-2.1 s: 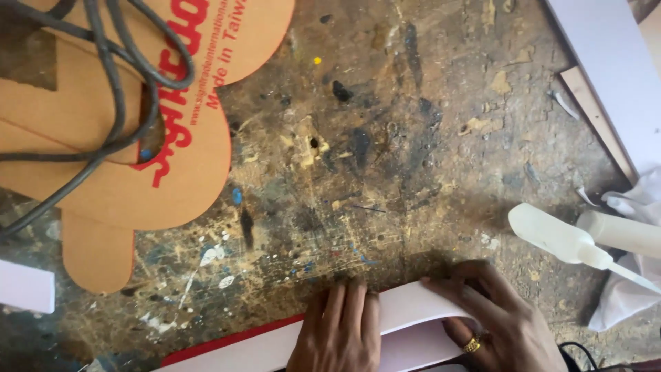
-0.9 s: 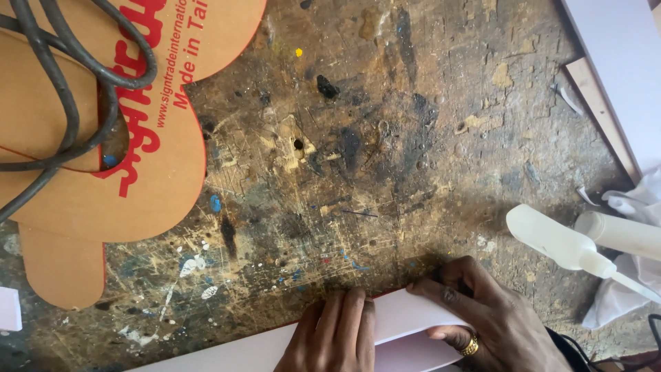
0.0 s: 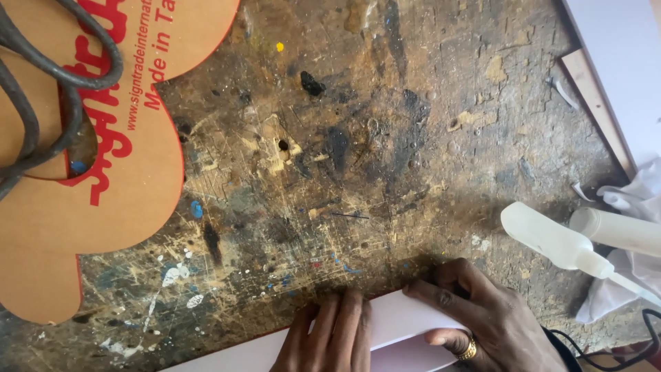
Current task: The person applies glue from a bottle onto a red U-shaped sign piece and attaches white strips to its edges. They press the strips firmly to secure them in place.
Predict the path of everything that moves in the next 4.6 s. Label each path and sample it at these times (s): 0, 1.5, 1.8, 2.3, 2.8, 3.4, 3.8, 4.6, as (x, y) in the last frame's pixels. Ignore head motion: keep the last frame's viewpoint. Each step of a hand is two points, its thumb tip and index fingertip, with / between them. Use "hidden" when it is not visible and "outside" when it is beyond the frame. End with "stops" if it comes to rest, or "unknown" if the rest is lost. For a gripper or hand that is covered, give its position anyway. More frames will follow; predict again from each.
red U-shaped sign letter with white edge strip: (382, 353) (387, 354) (385, 355) (379, 356) (377, 357) (378, 359) (378, 359) (350, 359)
left hand: (366, 316)/(362, 305) (379, 324)/(370, 300) (375, 317)/(368, 304) (357, 309)/(360, 304) (353, 303)/(354, 313) (356, 305)/(356, 306) (353, 306)/(352, 311) (345, 305)/(345, 310)
right hand: (433, 338)/(409, 288) (444, 328)/(405, 287) (452, 333)/(406, 286) (460, 341)/(407, 287) (458, 338)/(402, 292) (460, 340)/(403, 290) (455, 341)/(403, 290) (527, 348)/(531, 323)

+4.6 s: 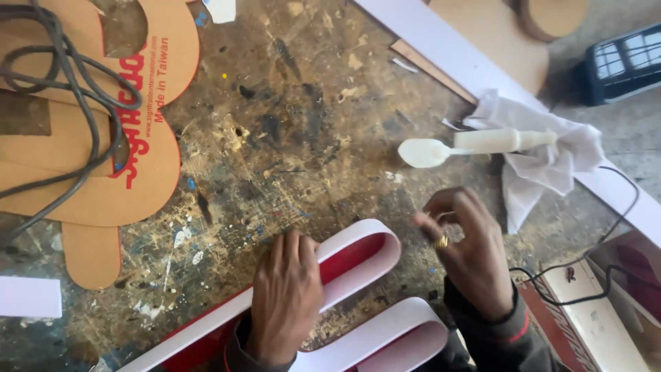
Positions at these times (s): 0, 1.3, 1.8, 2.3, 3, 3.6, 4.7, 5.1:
translucent glue squeeze bottle: (427, 153) (377, 285) (380, 285) (388, 278) (422, 175) (401, 157) stops
white spray bottle with long angled nozzle: (496, 141) (496, 141) (496, 141) (496, 141) (496, 141) (490, 140) (394, 289) (412, 293)
right hand: (415, 221)/(425, 213) (371, 297)/(385, 278) (373, 299)/(386, 278) (383, 293)/(394, 269) (421, 209)/(435, 169) (514, 130)/(490, 157) (373, 303)/(387, 305) (399, 299)/(432, 326)

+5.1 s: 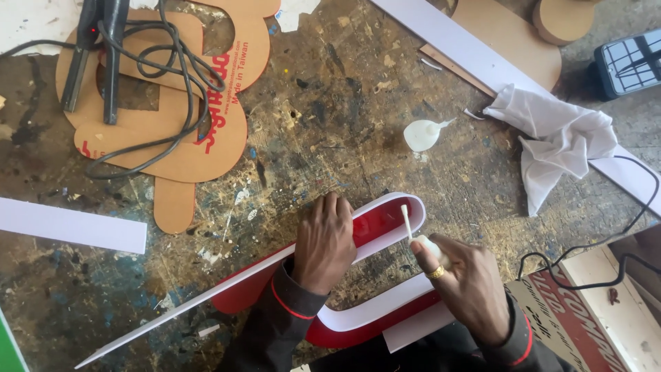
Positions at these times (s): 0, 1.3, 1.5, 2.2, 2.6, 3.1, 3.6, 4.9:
red U-shaped sign letter with white edge strip: (357, 251) (355, 252) (355, 252) (362, 249) (386, 242) (386, 230) (351, 232) (348, 238)
white spray bottle with long angled nozzle: (429, 249) (456, 214) (462, 170) (456, 168) stops
left hand: (337, 220)/(343, 218) (340, 218)/(343, 217) (342, 219)/(343, 212) (343, 229)/(346, 219) (367, 216)/(371, 209) (371, 206)/(371, 215) (337, 213)/(336, 216) (326, 204)/(327, 214)
right hand: (416, 245)/(445, 274) (448, 204)/(466, 230) (455, 183)/(456, 186) (395, 204)/(382, 206) (425, 206)/(416, 205) (417, 205)/(396, 198) (419, 204)/(396, 195) (393, 213)/(382, 203)

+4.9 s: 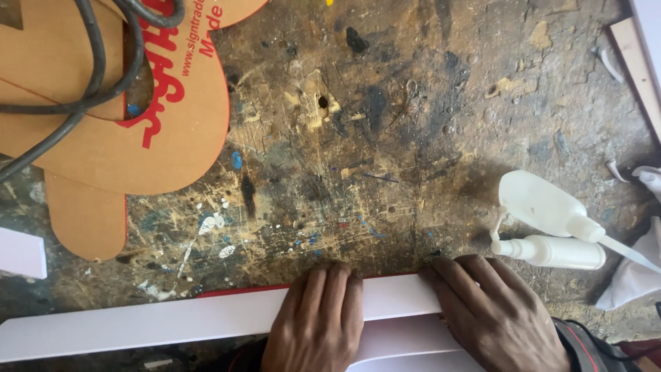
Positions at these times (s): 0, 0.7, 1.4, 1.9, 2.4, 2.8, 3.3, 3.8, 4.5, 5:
red U-shaped sign letter with white edge strip: (374, 331) (346, 333) (356, 336) (351, 322) (343, 324) (341, 322) (344, 314) (346, 307) stops
translucent glue squeeze bottle: (545, 205) (545, 205) (545, 205) outside outside (391, 348) (406, 345) (445, 338) (426, 329) outside
left hand: (354, 277)/(348, 281) (329, 287)/(330, 282) (326, 287)/(324, 284) (320, 290)/(322, 296) (319, 286)/(325, 290) (316, 282)/(325, 289) (318, 278)/(324, 287) (316, 273)/(322, 282) (317, 278)/(322, 286) (316, 274)/(322, 279)
right hand: (443, 291)/(429, 268) (441, 290)/(430, 270) (444, 347)/(460, 283) (608, 336)/(646, 283) outside (383, 367)/(416, 364) (395, 371)/(424, 357) (436, 368)/(466, 358) (417, 365)/(443, 345) outside

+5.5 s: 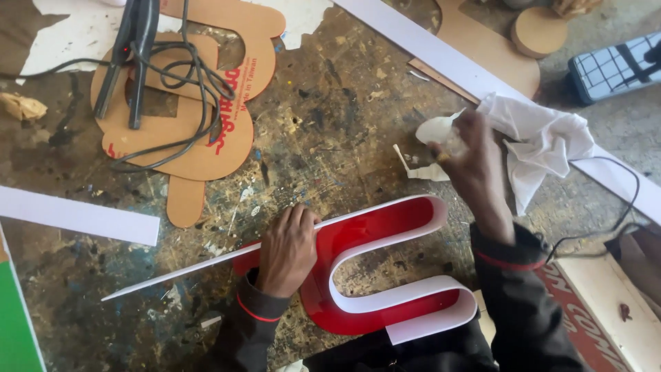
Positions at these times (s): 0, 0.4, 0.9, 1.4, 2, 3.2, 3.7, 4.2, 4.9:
red U-shaped sign letter with white edge strip: (335, 246) (336, 241) (358, 221) (360, 218) (336, 210) (336, 216) (335, 218) (344, 214) (355, 222)
translucent glue squeeze bottle: (440, 132) (435, 130) (435, 130) (435, 130) (435, 130) (435, 130) (435, 130) (435, 130) (409, 204)
left hand: (315, 227)/(315, 227) (318, 225)/(314, 225) (347, 201)/(341, 202) (348, 209)/(342, 197) (305, 200)/(305, 198) (296, 212)/(294, 213) (297, 212)/(297, 211) (295, 217)/(295, 209) (297, 215)/(291, 214)
right hand: (434, 147)/(457, 116) (399, 243)/(401, 234) (420, 228)/(426, 216) (372, 198)/(377, 196) (384, 189)/(368, 185) (390, 191)/(369, 190) (389, 190)/(368, 192) (371, 196)/(363, 184) (395, 214)/(407, 184)

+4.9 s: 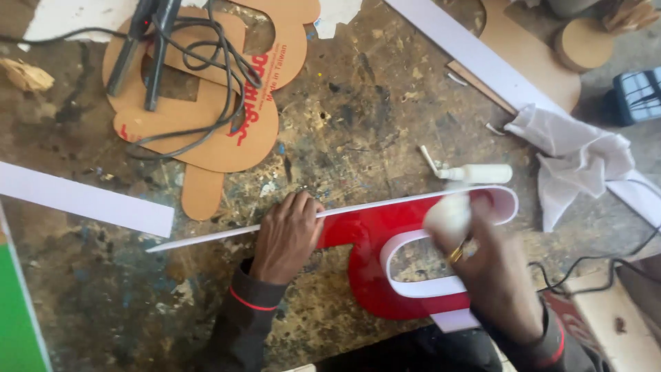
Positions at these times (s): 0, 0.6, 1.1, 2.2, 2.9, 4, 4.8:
translucent glue squeeze bottle: (449, 219) (359, 249) (366, 250) (387, 246) (367, 261) (464, 132) (464, 132)
left hand: (320, 217)/(315, 216) (314, 210)/(314, 214) (313, 212)/(315, 214) (307, 215)/(313, 213) (303, 216)/(313, 212) stops
right hand: (435, 229)/(449, 198) (353, 254)/(371, 252) (359, 253)/(379, 252) (379, 249)/(399, 242) (360, 269)/(372, 250) (464, 181)/(456, 168) (449, 173)/(463, 179)

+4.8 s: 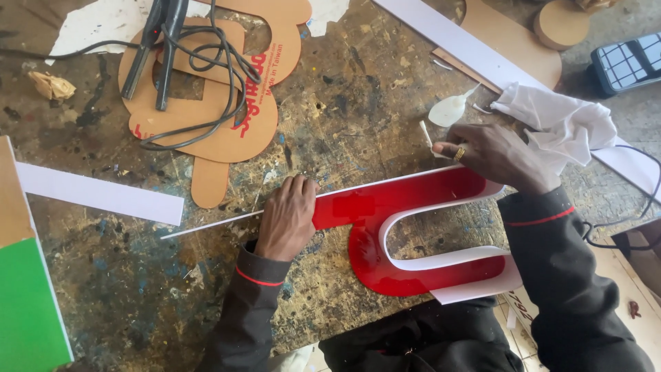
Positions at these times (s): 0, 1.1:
white spray bottle with long angled nozzle: (459, 152) (401, 243)
right hand: (438, 149)/(453, 155) (381, 237)/(401, 228)

